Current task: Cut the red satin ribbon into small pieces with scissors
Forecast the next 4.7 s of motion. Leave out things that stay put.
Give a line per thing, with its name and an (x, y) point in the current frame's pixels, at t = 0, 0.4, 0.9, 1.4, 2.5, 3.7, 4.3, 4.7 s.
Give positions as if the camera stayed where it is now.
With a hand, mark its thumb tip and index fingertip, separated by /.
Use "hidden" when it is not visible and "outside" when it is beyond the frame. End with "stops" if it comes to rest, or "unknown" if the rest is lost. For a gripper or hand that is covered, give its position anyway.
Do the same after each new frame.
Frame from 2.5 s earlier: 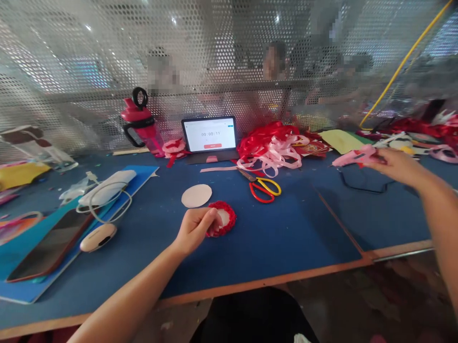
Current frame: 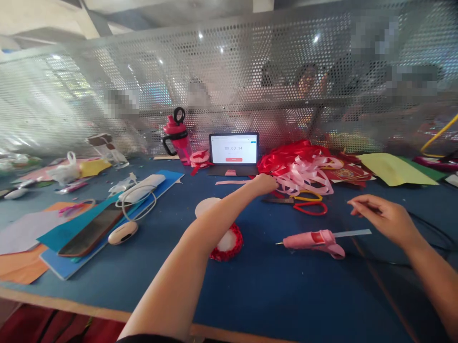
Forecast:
scissors with red and yellow handles: (297, 201) (297, 201) (297, 201) (297, 201) (297, 201) (298, 202) outside (264, 229)
red satin ribbon strip: hidden hidden hidden hidden (244, 145) (191, 222) (195, 229) (196, 227)
left hand: (271, 185)/(272, 188) (265, 179)/(272, 176) (266, 190)/(272, 190) (268, 188)/(267, 193) (239, 140)/(241, 140) (201, 196)/(208, 199) (208, 209)/(216, 206) (208, 206)/(218, 209)

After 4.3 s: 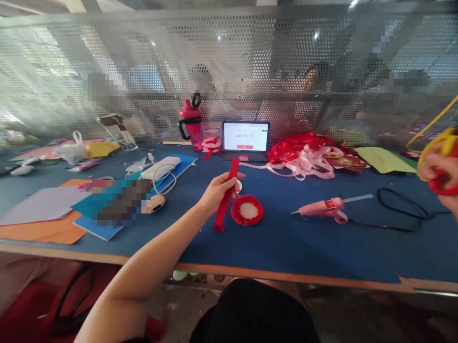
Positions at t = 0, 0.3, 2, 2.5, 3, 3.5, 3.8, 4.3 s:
scissors with red and yellow handles: (442, 164) (292, 189) hidden (275, 201) (269, 205) (277, 202) stops
red satin ribbon strip: (227, 195) (229, 193) (240, 179) (221, 219) (239, 223) (232, 231) (230, 234) (225, 205)
left hand: (238, 179)/(243, 178) (240, 175)/(247, 179) (218, 150)/(226, 153) (188, 182)/(189, 188) (264, 222)/(252, 227) (256, 226)/(255, 227) (256, 232)/(252, 238) (241, 191)/(240, 197)
right hand: (416, 153)/(428, 158) (287, 207)/(289, 210) unknown

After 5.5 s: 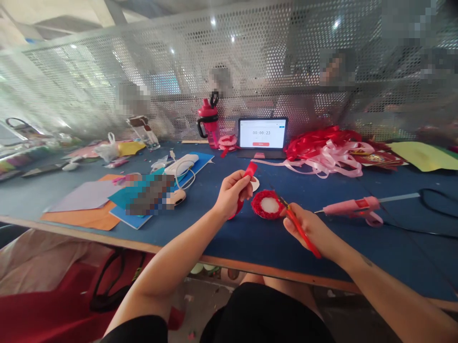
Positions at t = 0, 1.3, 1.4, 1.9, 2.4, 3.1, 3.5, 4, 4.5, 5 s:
red satin ribbon strip: (243, 189) (250, 191) (250, 191) (250, 191) (251, 191) (245, 197) (247, 201) (253, 184) (254, 187) (256, 189)
left hand: (250, 175)/(253, 182) (258, 190)/(258, 197) (259, 189)/(258, 197) (259, 189)/(258, 197) (259, 188)/(257, 197) (259, 188)/(256, 197) (258, 180)/(261, 188) (259, 181)/(257, 184) (257, 183)/(256, 187) (261, 188)/(258, 192)
right hand: (282, 218)/(287, 220) (277, 227)/(288, 231) (278, 227)/(289, 233) (280, 227)/(289, 235) (278, 225)/(292, 235) (275, 225)/(295, 234) (293, 217)/(287, 227) (289, 220)/(282, 222) (281, 227)/(283, 224) (278, 222)/(289, 230)

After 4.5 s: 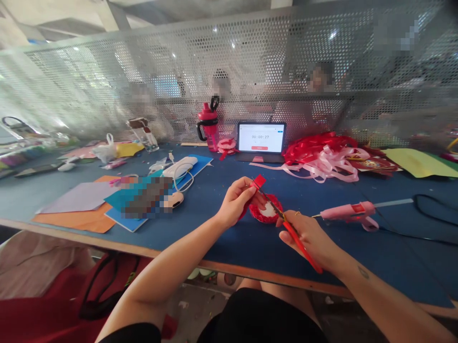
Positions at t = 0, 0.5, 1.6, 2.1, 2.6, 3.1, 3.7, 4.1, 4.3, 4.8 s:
scissors with red and yellow handles: (286, 223) (285, 221) (285, 222) (286, 218) (288, 212) (285, 222) stops
right hand: (279, 231)/(281, 228) (276, 226)/(287, 235) (276, 226)/(294, 236) (280, 222)/(293, 237) (286, 222)/(277, 228) (280, 232)/(279, 232) (280, 233)/(281, 233) (280, 234)/(282, 233) (278, 232)/(287, 237) (276, 228)/(295, 237)

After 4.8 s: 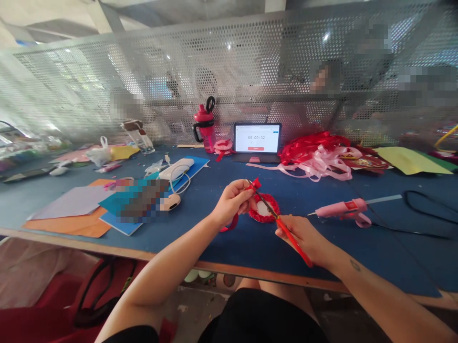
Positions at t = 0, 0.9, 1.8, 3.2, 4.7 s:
red satin ribbon strip: (248, 193) (242, 198) (245, 194) (239, 209) (242, 192)
left hand: (256, 189)/(250, 195) (252, 185)/(251, 184) (253, 186)/(249, 191) (257, 189)/(250, 196) (253, 185)/(249, 189)
right hand: (272, 227)/(291, 235) (277, 227)/(281, 236) (274, 232)/(281, 233) (273, 226)/(287, 237) (277, 221)/(280, 228)

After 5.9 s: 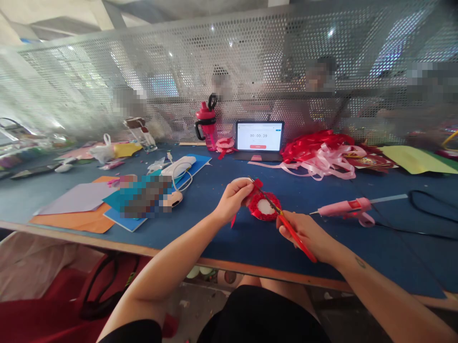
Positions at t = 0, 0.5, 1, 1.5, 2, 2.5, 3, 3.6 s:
red satin ribbon strip: (248, 193) (250, 190) (242, 187) (249, 189) (250, 191) (249, 191) (249, 190) (240, 206)

